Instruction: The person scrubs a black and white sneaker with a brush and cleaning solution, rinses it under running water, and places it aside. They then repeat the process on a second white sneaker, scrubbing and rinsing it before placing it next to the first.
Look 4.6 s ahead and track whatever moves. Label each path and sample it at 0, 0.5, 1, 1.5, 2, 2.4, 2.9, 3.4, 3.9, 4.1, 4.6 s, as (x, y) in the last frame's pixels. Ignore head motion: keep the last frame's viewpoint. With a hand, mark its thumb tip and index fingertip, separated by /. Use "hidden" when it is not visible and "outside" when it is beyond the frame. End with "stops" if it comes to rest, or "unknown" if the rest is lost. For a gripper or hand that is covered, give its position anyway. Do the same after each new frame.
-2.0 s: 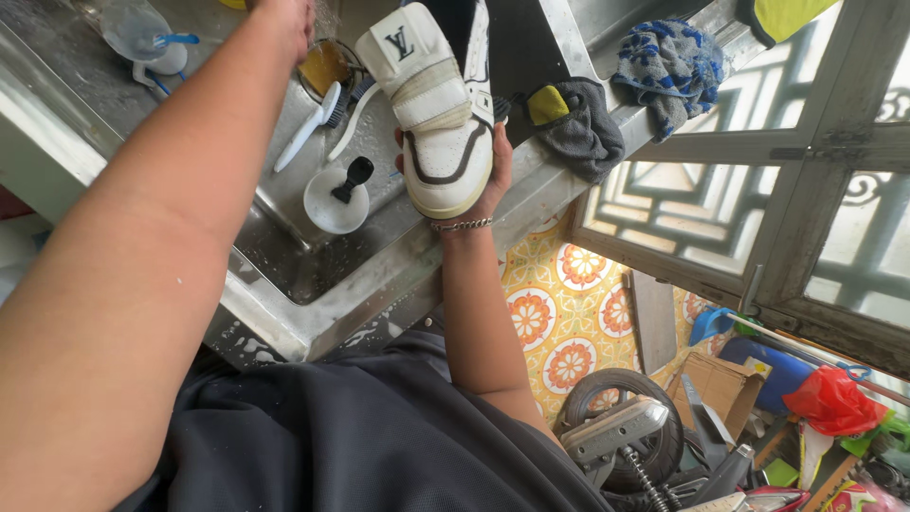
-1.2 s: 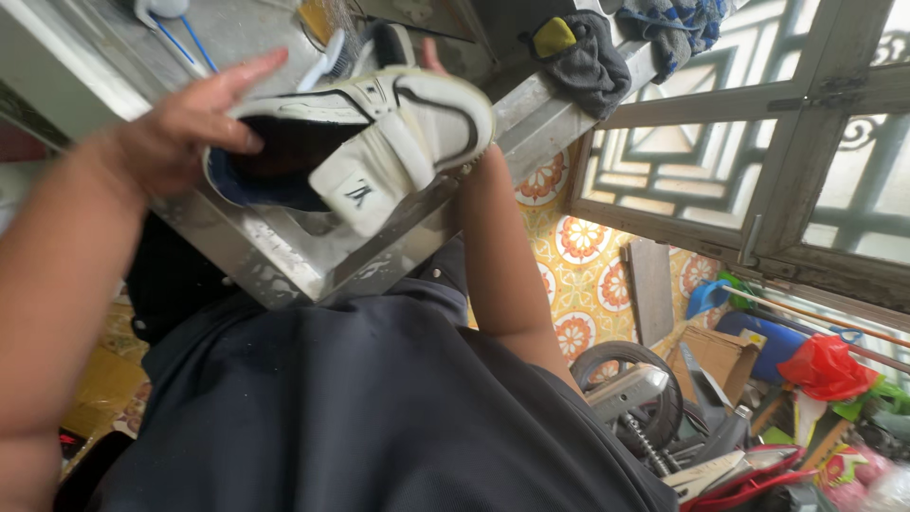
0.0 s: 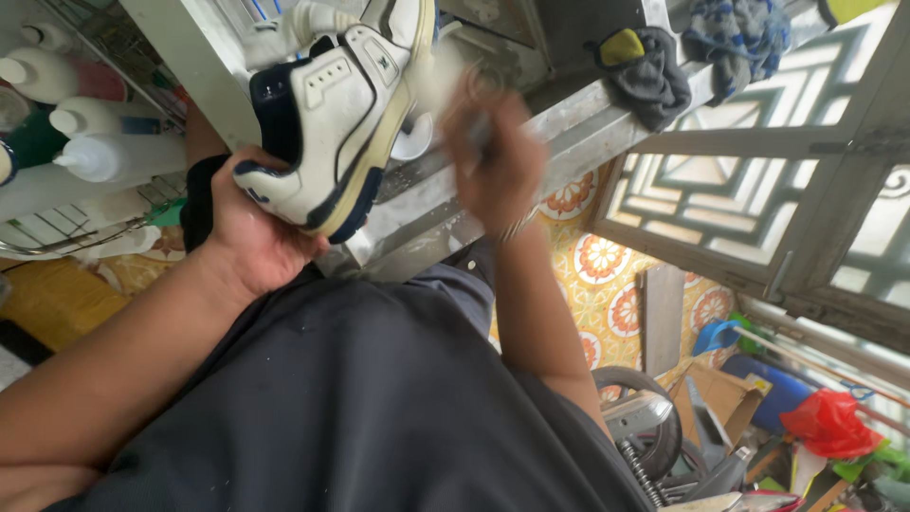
white and black sneaker with dark insole: (341, 121) (333, 130) (285, 124) (250, 117) (272, 123) (305, 86) outside outside (323, 33) (332, 55) (367, 58)
white scrub brush with grey handle: (455, 88) (400, 140) (357, 158) (333, 246) (428, 118) (385, 59) outside outside (388, 99) (473, 27) (377, 179)
left hand: (272, 156)/(345, 165) (267, 169)/(318, 181) (261, 179)/(296, 190) (244, 204)/(189, 122) (279, 214)/(215, 129) (211, 59)/(299, 59) outside outside (271, 3)/outside (298, 40)/outside (334, 106)/(325, 48)
right hand: (434, 138)/(451, 114) (387, 179)/(390, 165) (367, 191)/(369, 189) (360, 246)/(373, 223) (427, 154)/(436, 114) (378, 135)/(376, 89) outside outside (425, 113)/(403, 87) (482, 62)/(459, 38) (396, 186)/(389, 172)

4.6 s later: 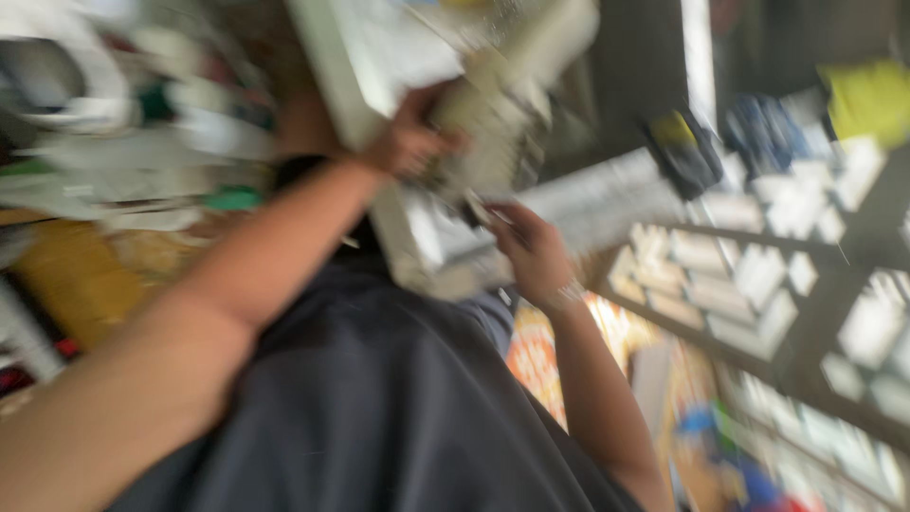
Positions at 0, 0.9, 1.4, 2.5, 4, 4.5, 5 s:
white and black sneaker with dark insole: (505, 107) outside (23, 56) outside hidden (58, 46) (58, 46)
white sneaker with grey insole: (114, 69) (114, 69) (114, 69) (114, 69) (114, 69) (114, 69) (134, 16)
white scrub brush with grey handle: (481, 210) (557, 221) (578, 233) (576, 236) (554, 204) stops
left hand: (464, 137)/(469, 86) outside outside outside (335, 209)/(367, 177) (409, 250)/(435, 244) (212, 84)/(203, 76)
right hand: (498, 222)/(492, 207) (547, 235)/(546, 224) (556, 250)/(559, 230) (553, 253)/(557, 233) (538, 238)/(567, 203) (541, 238)/(565, 204) (546, 236)/(569, 202)

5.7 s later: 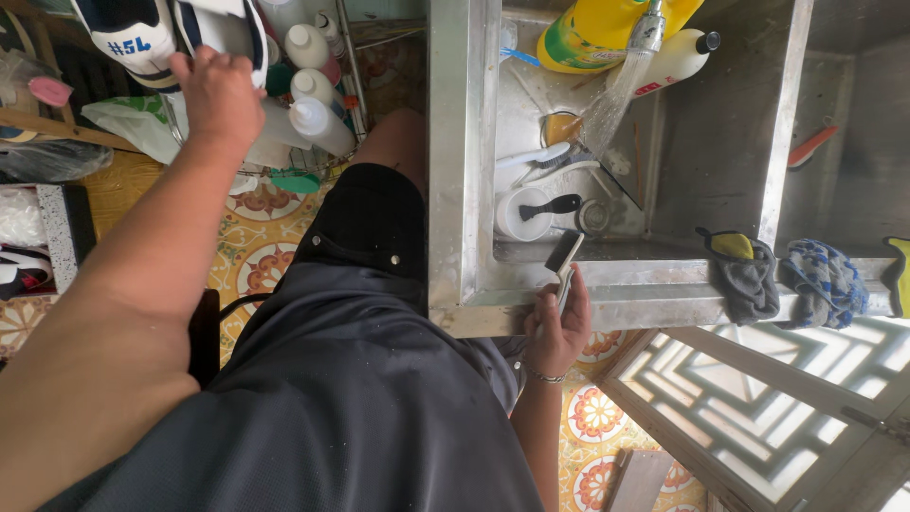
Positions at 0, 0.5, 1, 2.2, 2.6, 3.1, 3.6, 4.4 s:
white and black sneaker with dark insole: (131, 31) (131, 31) (131, 31) (131, 31) (131, 31) (131, 31) outside outside
white sneaker with grey insole: (223, 28) (268, 75) (505, 163) (516, 186) (468, 199) (2, 160) hidden hidden
white scrub brush with grey handle: (564, 263) (565, 150) (605, 193) (547, 278) (573, 275) (580, 269) (577, 293) (563, 268)
left hand: (258, 94)/(244, 86) (304, 175)/(288, 153) (465, 279)/(473, 249) (482, 289)/(504, 257) (417, 284)/(419, 277) (48, 233)/outside (61, 292)/(13, 287) (14, 203)/outside
right hand: (548, 296)/(573, 266) (570, 163)/(563, 153) (600, 211)/(607, 196) (546, 291)/(559, 282) (571, 288)/(587, 286) (571, 271)/(591, 271) (558, 271)/(576, 273) (555, 278)/(575, 283)

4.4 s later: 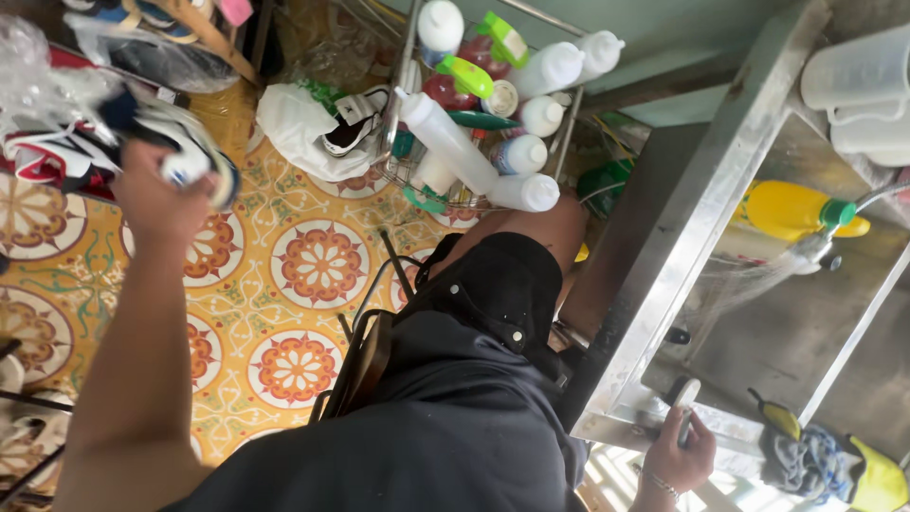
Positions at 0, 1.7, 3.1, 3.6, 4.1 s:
white scrub brush with grey handle: (685, 402) (794, 462) (798, 445) (790, 439) (795, 468)
left hand: (217, 179)/(175, 163) (688, 353)/(699, 322) (697, 474)/(730, 448) (757, 256)/(755, 258) (757, 250)/(735, 260)
right hand: (678, 411)/(691, 419) (778, 468)/(797, 474) (775, 449)/(802, 456) (770, 443)/(791, 451) (777, 459)/(814, 471)

